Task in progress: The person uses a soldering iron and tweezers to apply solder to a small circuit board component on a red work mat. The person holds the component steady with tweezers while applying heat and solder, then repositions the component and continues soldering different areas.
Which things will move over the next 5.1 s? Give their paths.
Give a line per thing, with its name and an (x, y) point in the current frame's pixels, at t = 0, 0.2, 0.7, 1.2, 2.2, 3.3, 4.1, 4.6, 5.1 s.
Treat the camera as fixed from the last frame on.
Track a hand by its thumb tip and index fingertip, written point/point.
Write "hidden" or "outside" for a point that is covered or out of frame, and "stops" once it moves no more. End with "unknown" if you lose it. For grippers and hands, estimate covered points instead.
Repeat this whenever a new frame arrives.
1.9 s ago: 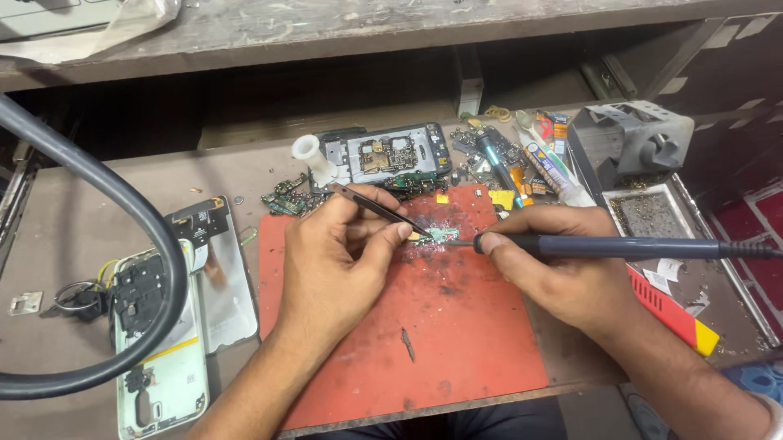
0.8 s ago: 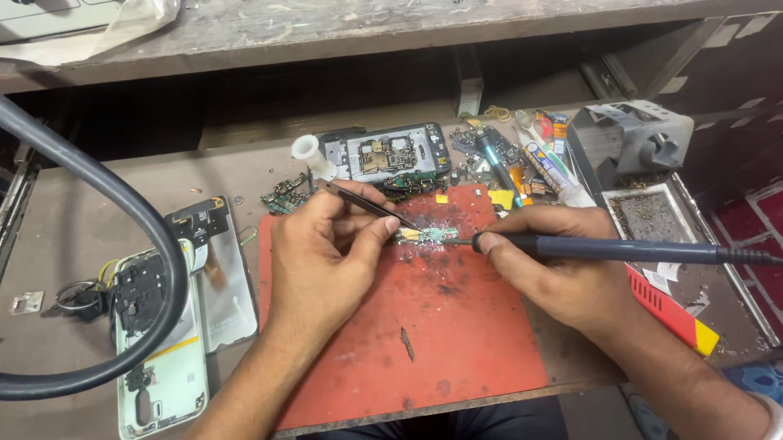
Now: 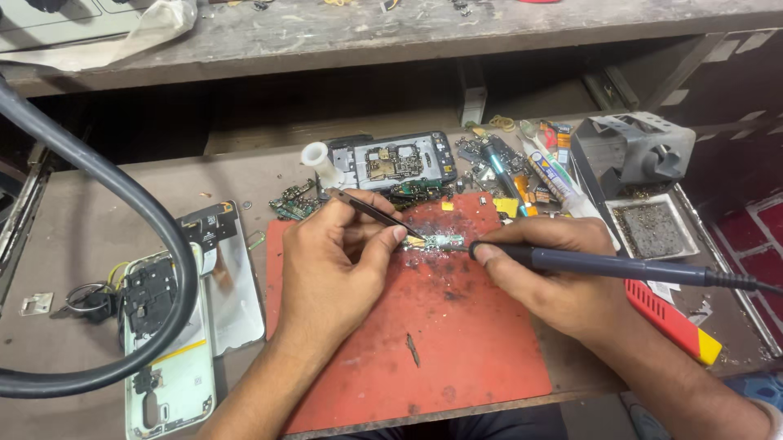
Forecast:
blue-gray soldering iron: (593, 264) (596, 264) (598, 263) (601, 261) (592, 266) (585, 262) (584, 257) (577, 262) (575, 261)

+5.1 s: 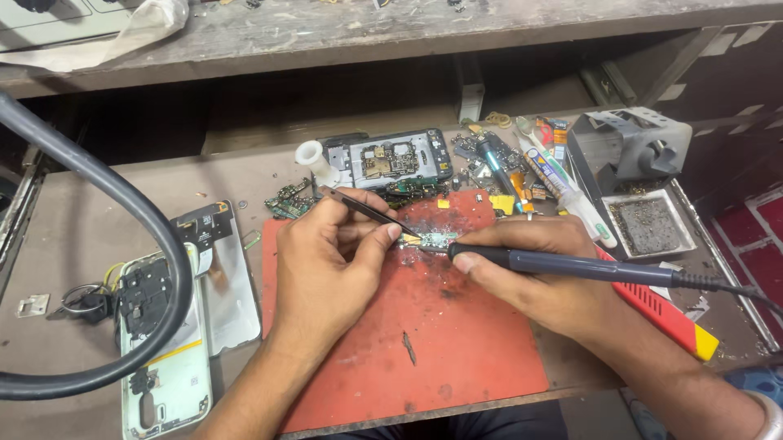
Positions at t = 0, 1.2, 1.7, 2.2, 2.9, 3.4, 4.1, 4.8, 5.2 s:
blue-gray soldering iron: (568, 266) (547, 265) (547, 263) (570, 250) (572, 252) (571, 251) (586, 246) (579, 240) (586, 244)
right hand: (466, 263)/(462, 246) (447, 267)/(442, 244) (449, 265)/(444, 242) (471, 248)/(466, 237) (470, 247)/(466, 234) (469, 247)/(466, 236) (483, 233)/(483, 223) stops

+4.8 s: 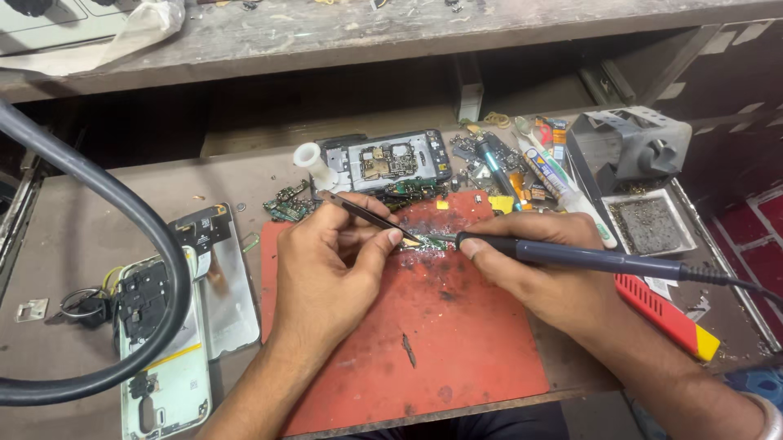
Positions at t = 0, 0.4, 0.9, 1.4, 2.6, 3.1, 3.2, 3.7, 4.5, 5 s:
blue-gray soldering iron: (576, 257) (583, 261) (602, 252) (594, 253) (624, 255) (646, 245) (649, 245) (684, 242) (676, 231) (674, 227)
black tweezers: (369, 215) (372, 216) (375, 214) (374, 212) (393, 220) (428, 230) (427, 230) (406, 209) (428, 202) (443, 193)
small green circuit board: (428, 243) (432, 244) (433, 240) (433, 238) (443, 241) (465, 237) (466, 236) (484, 221) (469, 195) (472, 193)
left hand: (391, 232)/(384, 220) (393, 232)/(387, 221) (393, 230)/(387, 219) (393, 229)/(386, 217) (406, 237)/(404, 221) (439, 240)/(443, 228) (442, 242)/(443, 235) (438, 221)/(433, 199) (434, 216)/(449, 195) (444, 214)/(458, 195)
right hand: (471, 245)/(473, 233) (474, 245)/(476, 233) (486, 240)/(486, 229) (484, 248)/(484, 241) (512, 225)/(507, 222) (531, 215)/(525, 212) (535, 213)/(527, 209) (576, 196)/(563, 190) (569, 187)/(560, 182) (567, 187)/(558, 181)

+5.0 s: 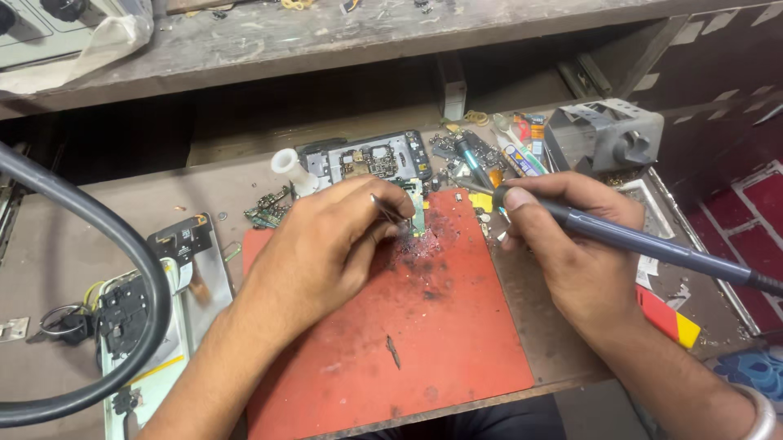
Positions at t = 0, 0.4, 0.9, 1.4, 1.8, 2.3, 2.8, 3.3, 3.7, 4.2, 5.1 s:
blue-gray soldering iron: (618, 236) (620, 231) (639, 238) (592, 240) (546, 255) (566, 242) (545, 248) (513, 254) (516, 249) (511, 241) (510, 244)
black tweezers: (387, 210) (411, 210) (436, 216) (363, 196) (318, 205) (324, 200) stops
small green circuit board: (416, 209) (423, 224) (448, 234) (407, 234) (375, 238) (381, 232) (370, 230) (370, 229) (375, 225) stops
left hand: (390, 231)/(399, 212) (411, 225)/(413, 204) (433, 245)/(436, 221) (374, 214)/(372, 202) (331, 222)/(330, 210) (334, 219)/(331, 205) (333, 221)/(335, 206) (335, 223)/(335, 208) (341, 220)/(342, 207) stops
right hand: (515, 198)/(507, 191) (518, 195)/(511, 188) (531, 200)/(523, 193) (484, 225)/(477, 213) (441, 253)/(440, 245) (458, 234)/(462, 234) (438, 237)/(440, 231) (417, 244)/(421, 233) (422, 240)/(426, 230) (418, 234)/(422, 224) (415, 237)/(418, 224)

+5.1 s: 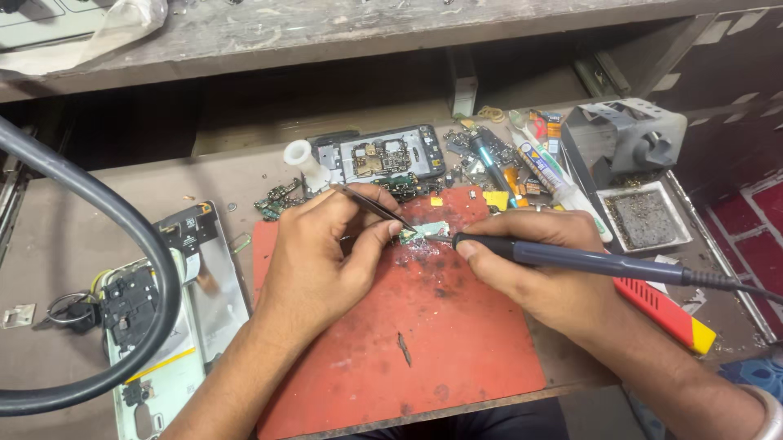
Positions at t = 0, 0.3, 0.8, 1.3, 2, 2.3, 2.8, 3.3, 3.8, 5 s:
blue-gray soldering iron: (575, 259) (573, 258) (568, 258) (568, 258) (569, 254) (563, 254) (560, 252) (562, 254) (565, 250) (546, 243)
black tweezers: (374, 208) (373, 207) (371, 206) (369, 208) (371, 203) (365, 203) (362, 202) (362, 202) (364, 199) (359, 195)
small green circuit board: (425, 231) (424, 231) (419, 230) (420, 233) (420, 225) (414, 227) (410, 226) (412, 226) (414, 224) (410, 219)
left hand: (388, 225)/(388, 212) (387, 224)/(388, 213) (381, 224)/(383, 211) (383, 227)/(383, 211) (383, 218)/(383, 206) (377, 219)/(380, 207) (376, 220)/(377, 211) (376, 218)/(376, 209) (378, 215)/(378, 204) (375, 213)/(375, 199)
right hand: (467, 248)/(468, 233) (466, 246)/(468, 234) (463, 247)/(465, 234) (464, 249)/(464, 237) (464, 240)/(466, 229) (460, 243)/(460, 230) (459, 240)/(459, 230) (461, 242)/(461, 232) (464, 240)/(464, 231) (446, 235)/(446, 220)

